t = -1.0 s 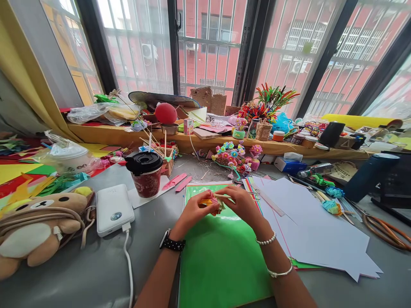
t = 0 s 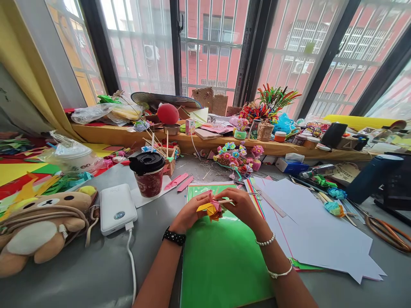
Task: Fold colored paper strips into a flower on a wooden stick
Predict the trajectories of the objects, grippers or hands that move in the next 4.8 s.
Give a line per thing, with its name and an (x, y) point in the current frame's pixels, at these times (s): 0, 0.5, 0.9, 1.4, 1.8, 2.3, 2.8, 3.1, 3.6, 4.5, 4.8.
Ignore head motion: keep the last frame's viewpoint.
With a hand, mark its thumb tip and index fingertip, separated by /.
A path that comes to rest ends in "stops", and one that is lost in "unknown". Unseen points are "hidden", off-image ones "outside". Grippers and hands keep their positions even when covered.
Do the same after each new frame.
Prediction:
left hand: (214, 196)/(220, 201) (215, 200)/(218, 204) (217, 200)/(218, 204) (217, 198)/(216, 203) (217, 198)/(216, 202) (214, 196)/(215, 202) (215, 197)/(216, 202) (215, 196)/(217, 201) (213, 195)/(215, 202) (212, 196)/(211, 197) (211, 196)/(210, 197)

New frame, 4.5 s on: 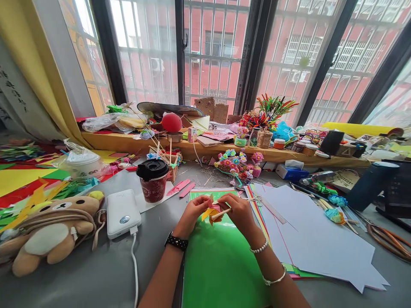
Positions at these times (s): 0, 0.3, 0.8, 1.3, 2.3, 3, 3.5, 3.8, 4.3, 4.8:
multicolored folded paper flower: (213, 212) (214, 212) (211, 194) (216, 196) (220, 196) (220, 193) (212, 200) (212, 199) (208, 197) (210, 197)
thin wooden stick: (225, 211) (226, 211) (226, 192) (229, 197) (231, 199) (232, 197) (224, 210) (224, 206) (228, 188) (225, 200)
left hand: (213, 201)/(212, 203) (212, 202)/(211, 203) (209, 199)/(209, 197) (213, 204)/(216, 205) (216, 206)/(218, 206) (217, 205)/(214, 198) (210, 196)/(210, 190) (211, 198)/(210, 194) (215, 201)/(209, 188) (215, 201)/(210, 189)
right hand: (220, 201)/(218, 205) (220, 201)/(219, 204) (227, 194)/(225, 195) (221, 197)/(222, 199) (221, 198)/(224, 204) (225, 196)/(223, 198) (214, 209)/(213, 211) (214, 208)/(213, 211) (230, 192)/(222, 191) (222, 200)/(221, 199)

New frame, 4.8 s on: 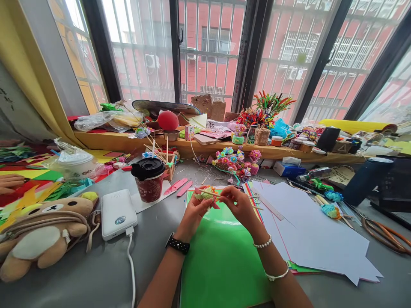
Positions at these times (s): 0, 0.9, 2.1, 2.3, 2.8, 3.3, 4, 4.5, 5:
multicolored folded paper flower: (207, 195) (211, 196) (214, 200) (215, 201) (215, 203) (214, 200) (206, 200) (204, 197) (204, 197)
thin wooden stick: (223, 198) (229, 200) (230, 202) (230, 203) (230, 206) (231, 203) (224, 204) stops
left hand: (212, 200)/(207, 187) (214, 201)/(208, 185) (211, 201)/(214, 201) (214, 203)/(216, 202) (212, 205)/(216, 203) (213, 203)/(206, 190) (203, 191)/(212, 196) (199, 193)/(206, 192) (201, 192)/(205, 189)
right hand: (219, 198)/(219, 197) (219, 199)/(219, 201) (217, 200)/(217, 203) (217, 200)/(218, 204) (216, 202)/(218, 207) (218, 200)/(219, 205) (210, 204)/(209, 208) (210, 204)/(208, 205) (210, 202)/(209, 201)

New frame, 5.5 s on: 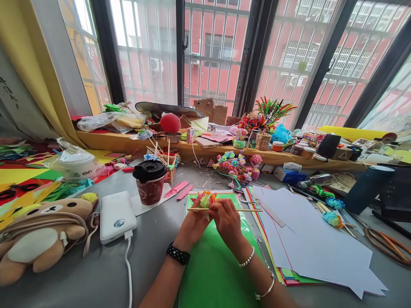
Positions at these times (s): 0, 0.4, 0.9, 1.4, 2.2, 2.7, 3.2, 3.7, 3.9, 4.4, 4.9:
thin wooden stick: (225, 210) (224, 210) (224, 210) (223, 211) (224, 213) (224, 214) (225, 215) (225, 216) (225, 214) (224, 223) (228, 221)
left hand: (202, 197)/(207, 197) (201, 197)/(205, 197) (203, 197)/(208, 199) (205, 199)/(209, 201) (203, 200)/(207, 200) (199, 199)/(208, 200) (204, 203)/(210, 198) (205, 202)/(214, 199) (202, 199)/(211, 199) (203, 198)/(213, 199) (203, 202)/(213, 205)

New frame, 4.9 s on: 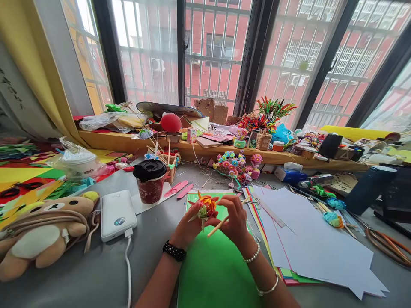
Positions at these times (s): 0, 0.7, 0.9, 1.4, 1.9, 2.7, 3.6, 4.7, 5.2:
multicolored folded paper flower: (205, 209) (211, 194) (206, 197) (201, 197) (215, 196) (213, 211) (214, 224) stops
thin wooden stick: (227, 220) (240, 207) (234, 210) (236, 209) (235, 206) (228, 204) stops
left hand: (202, 201)/(212, 205) (201, 203)/(203, 184) (214, 208)/(203, 184) (209, 204)/(202, 189) (199, 193)/(208, 194) (212, 206)/(214, 205) (216, 214)/(214, 216) (216, 213)/(213, 212) (214, 211)/(212, 212)
right hand: (208, 216)/(216, 205) (225, 197)/(225, 200) (220, 201)/(220, 202) (216, 206)/(215, 201) (220, 200)/(220, 201) (214, 203)/(216, 207) (216, 213)/(220, 213) (217, 212)/(217, 212) (219, 211)/(216, 211)

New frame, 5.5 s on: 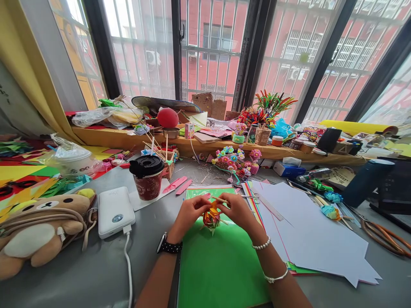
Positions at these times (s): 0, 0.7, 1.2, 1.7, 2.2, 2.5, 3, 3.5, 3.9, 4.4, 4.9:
multicolored folded paper flower: (211, 216) (212, 214) (213, 201) (211, 204) (208, 204) (210, 208) (211, 198) (211, 197) (212, 200) stops
thin wooden stick: (225, 202) (226, 200) (230, 194) (232, 196) (224, 205) (228, 200) (230, 194) (230, 193) (230, 195) stops
left hand: (212, 205)/(212, 206) (213, 206)/(211, 204) (208, 199)/(208, 189) (216, 211)/(212, 196) (215, 207)/(212, 197) (213, 207)/(211, 195) (214, 207)/(209, 190) (215, 207)/(210, 188) (216, 209)/(213, 191) (215, 208)/(212, 189) (213, 203)/(215, 195)
right hand: (217, 205)/(216, 207) (216, 205)/(216, 207) (221, 196)/(221, 199) (222, 199)/(219, 199) (219, 204)/(215, 201) (219, 200)/(217, 208) (219, 197)/(217, 192) (218, 198)/(218, 192) (217, 199)/(216, 194) (218, 199)/(218, 196) (217, 201)/(221, 202)

